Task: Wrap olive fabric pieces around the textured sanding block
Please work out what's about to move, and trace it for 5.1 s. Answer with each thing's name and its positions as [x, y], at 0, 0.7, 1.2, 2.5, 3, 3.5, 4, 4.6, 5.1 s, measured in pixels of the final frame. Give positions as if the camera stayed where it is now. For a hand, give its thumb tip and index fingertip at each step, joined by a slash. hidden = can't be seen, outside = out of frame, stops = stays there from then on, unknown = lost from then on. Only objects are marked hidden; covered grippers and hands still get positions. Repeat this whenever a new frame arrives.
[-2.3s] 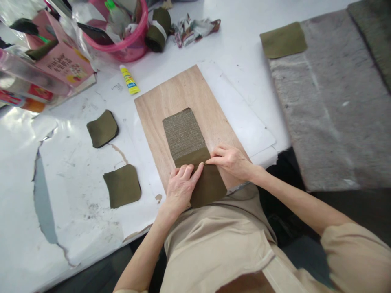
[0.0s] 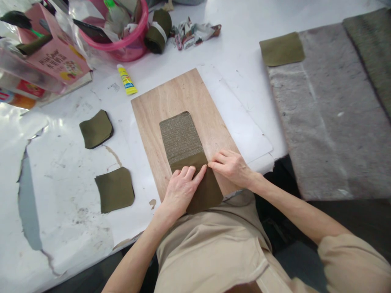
olive fabric piece: [205, 191] [205, 192] [205, 192] [199, 191] [204, 189] [120, 183] [118, 187] [119, 187] [112, 191]
left hand: [192, 179]/[204, 166] [194, 179]/[204, 166] [194, 179]/[207, 166] [175, 187]/[176, 184] [189, 181]/[191, 180] [91, 198]/[97, 190] [91, 200]/[92, 193] [104, 196]/[103, 195] [155, 180]/[158, 175]
right hand: [213, 167]/[210, 166] [213, 167]/[209, 168] [217, 166]/[210, 163] [205, 170]/[208, 171] [207, 170]/[208, 168] [200, 172]/[203, 167] [199, 172]/[202, 167] [199, 172]/[199, 172] [190, 164]/[188, 162]

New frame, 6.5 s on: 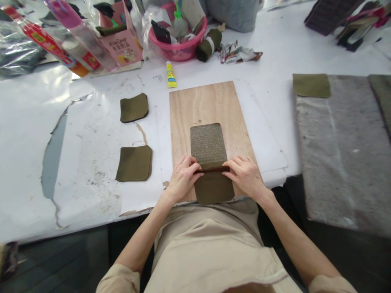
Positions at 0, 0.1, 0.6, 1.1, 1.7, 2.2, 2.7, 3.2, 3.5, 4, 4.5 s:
left hand: [202, 173]/[200, 172] [202, 173]/[200, 171] [196, 170]/[197, 168] [194, 172]/[198, 169] [194, 171]/[198, 169] [193, 172]/[200, 169] [193, 174]/[200, 169] [193, 173]/[199, 168] [194, 174]/[199, 168] [190, 175]/[195, 169] [197, 176]/[204, 166]
right hand: [223, 172]/[224, 168] [217, 173]/[217, 166] [210, 169]/[207, 168] [212, 169]/[204, 167] [212, 168]/[204, 169] [212, 167]/[204, 169] [212, 166]/[205, 168] [212, 167]/[204, 167] [212, 167]/[204, 168] [212, 167]/[205, 168] [214, 167]/[208, 168]

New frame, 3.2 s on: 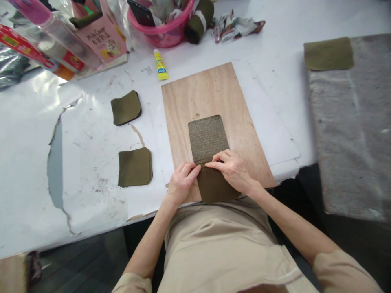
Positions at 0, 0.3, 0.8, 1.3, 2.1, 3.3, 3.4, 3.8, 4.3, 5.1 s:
left hand: [195, 173]/[201, 167] [197, 173]/[202, 167] [192, 175]/[197, 168] [200, 175]/[207, 164] [201, 176]/[207, 164] [203, 176]/[211, 164] [203, 177]/[211, 164] [207, 176]/[217, 165] [208, 175]/[219, 163] [210, 174]/[223, 162]
right hand: [215, 165]/[206, 166] [215, 165]/[207, 166] [215, 165]/[207, 166] [217, 165]/[211, 167] [227, 159]/[225, 154] [227, 165]/[220, 164] [227, 165]/[220, 164] [227, 164]/[220, 165] [232, 162]/[226, 163] [239, 163]/[233, 159]

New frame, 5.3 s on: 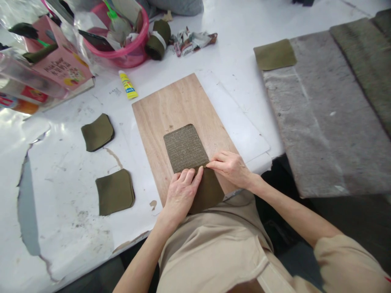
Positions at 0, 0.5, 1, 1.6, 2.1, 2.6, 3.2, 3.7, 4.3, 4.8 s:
olive fabric piece: [206, 191] [206, 191] [206, 191] [206, 191] [202, 192] [201, 191] [202, 196] [202, 197] [201, 197] [200, 200]
left hand: [193, 183]/[201, 168] [193, 182]/[202, 168] [194, 181]/[204, 166] [196, 180]/[206, 166] [184, 187]/[186, 180] [183, 187]/[184, 184] [194, 180]/[196, 174] [191, 181]/[192, 185] [193, 182]/[196, 177] [194, 182]/[196, 182]
right hand: [211, 167]/[207, 167] [212, 166]/[208, 166] [212, 168]/[209, 167] [218, 167]/[211, 165] [208, 170]/[207, 168] [207, 169]/[208, 169] [205, 176]/[206, 175] [203, 179]/[206, 176] [200, 181]/[199, 178] [199, 184]/[198, 183]

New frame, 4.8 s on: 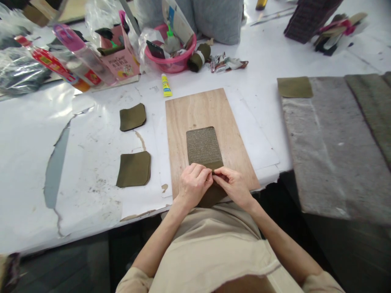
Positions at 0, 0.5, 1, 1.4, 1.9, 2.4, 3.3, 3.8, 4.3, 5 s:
olive fabric piece: [211, 190] [210, 190] [198, 186] [198, 192] [197, 193] [196, 193] [196, 193] [193, 192] [193, 193] [198, 197]
left hand: [209, 173]/[210, 174] [208, 175]/[209, 168] [197, 168]/[201, 168] [202, 181]/[204, 179] [201, 183]/[205, 178] [202, 184]/[207, 178] [202, 185]/[209, 179] [202, 190]/[211, 183] [200, 190]/[203, 186] [204, 180]/[202, 180]
right hand: [214, 176]/[212, 176] [216, 175]/[214, 176] [210, 179]/[212, 181] [217, 184]/[218, 184] [213, 181]/[211, 181] [216, 182]/[210, 180] [220, 182]/[215, 181] [217, 179]/[215, 180] [208, 180]/[213, 182] [206, 180]/[208, 179]

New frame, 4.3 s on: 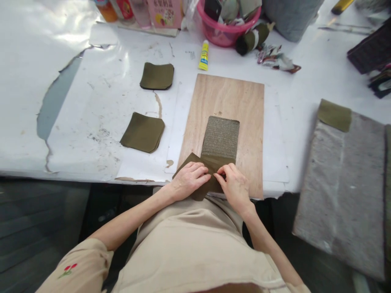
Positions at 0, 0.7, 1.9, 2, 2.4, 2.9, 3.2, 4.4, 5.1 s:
olive fabric piece: [197, 179] [203, 185] [151, 133] [149, 133] [148, 134] [144, 132] stops
left hand: [206, 180]/[209, 176] [215, 172]/[211, 170] [132, 125]/[135, 122] [132, 124]/[134, 120] [139, 126]/[139, 122] [164, 132]/[167, 127] [212, 159]/[214, 154] [206, 155]/[208, 156] [202, 157]/[209, 156]
right hand: [217, 172]/[220, 176] [217, 173]/[217, 172] [221, 167]/[222, 169] [221, 167]/[222, 170] [219, 164]/[219, 159] [218, 161]/[217, 163] [220, 161]/[217, 162] [222, 159]/[216, 156] [220, 160]/[213, 157]

